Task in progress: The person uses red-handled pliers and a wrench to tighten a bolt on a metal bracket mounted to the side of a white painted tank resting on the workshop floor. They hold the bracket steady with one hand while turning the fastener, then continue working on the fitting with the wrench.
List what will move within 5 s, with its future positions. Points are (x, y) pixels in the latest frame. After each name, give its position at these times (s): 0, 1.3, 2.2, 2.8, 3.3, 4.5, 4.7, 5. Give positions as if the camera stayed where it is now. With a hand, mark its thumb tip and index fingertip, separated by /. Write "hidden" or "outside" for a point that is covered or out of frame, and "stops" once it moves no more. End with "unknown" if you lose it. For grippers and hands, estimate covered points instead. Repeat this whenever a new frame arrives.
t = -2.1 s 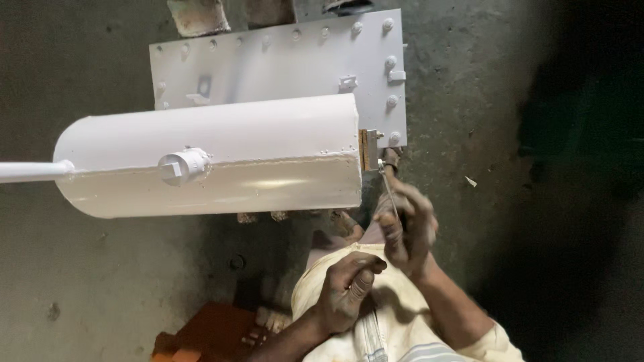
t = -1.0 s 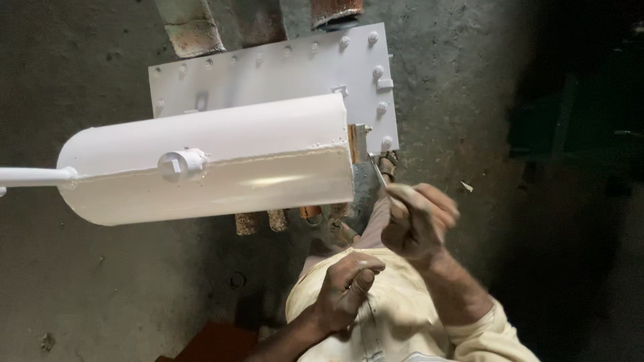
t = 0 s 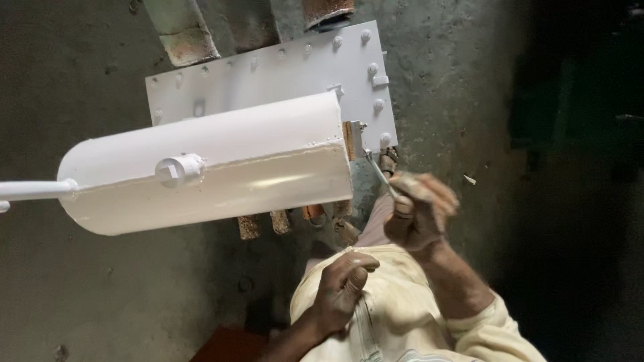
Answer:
small steel wrench: (381, 176) (376, 173) (366, 156) (367, 148) (355, 124) (365, 125) (360, 147) (367, 167)
left hand: (364, 272)/(376, 267) (370, 273)/(380, 267) (366, 210)/(377, 193) (356, 213)/(371, 202) (354, 215)/(368, 213) (340, 238)/(352, 239) (331, 241)/(347, 241) (337, 244)/(352, 243)
right hand: (403, 193)/(392, 176) (385, 188)/(387, 176) (372, 174)/(376, 168) (387, 117)/(378, 99) (346, 59)/(336, 54) (366, 58)/(360, 53) (350, 106)/(341, 104) (380, 179)/(371, 167)

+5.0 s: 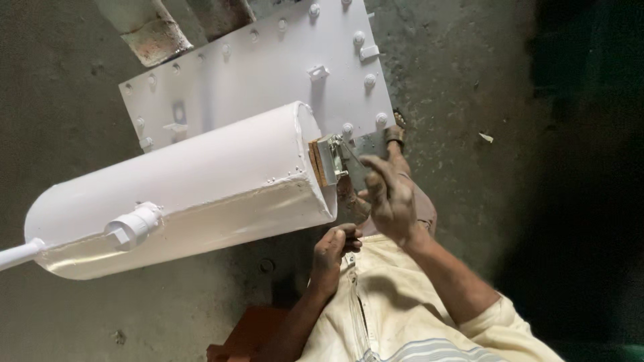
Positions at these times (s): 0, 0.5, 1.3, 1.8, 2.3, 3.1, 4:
small steel wrench: (354, 157) (340, 109) (347, 157) (337, 120) (348, 152) (345, 156) (341, 142)
right hand: (368, 171)/(359, 155) (311, 46)/(303, 55) (356, 178)/(357, 163) (315, 52)/(301, 48) (361, 170)/(361, 150) (360, 165)/(354, 153) (329, 107)/(319, 108)

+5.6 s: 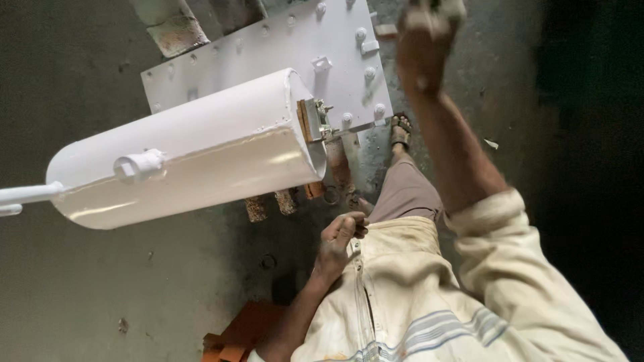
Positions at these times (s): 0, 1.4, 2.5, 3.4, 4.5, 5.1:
small steel wrench: hidden (380, 171) (391, 114) (399, 108) (479, 37) outside
left hand: (349, 218)/(363, 215) (377, 193)/(379, 195) (381, 183)/(379, 176) (367, 195)/(366, 180) (305, 160)/(306, 152) outside

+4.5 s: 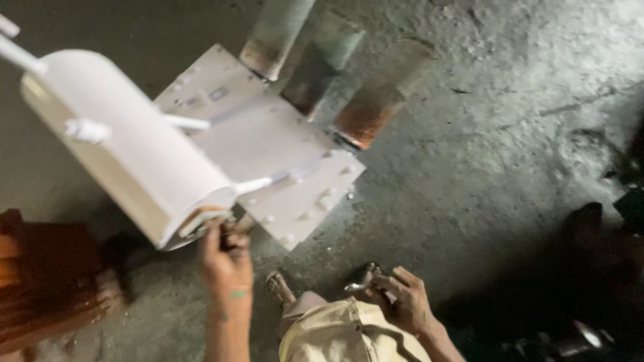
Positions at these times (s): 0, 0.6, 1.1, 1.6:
small steel wrench: (358, 287) (472, 150) (543, 1) outside
left hand: (213, 228)/(219, 225) (423, 170)/(420, 167) outside outside
right hand: (371, 289)/(375, 281) (486, 152)/(475, 156) (555, 11)/(551, 2) outside

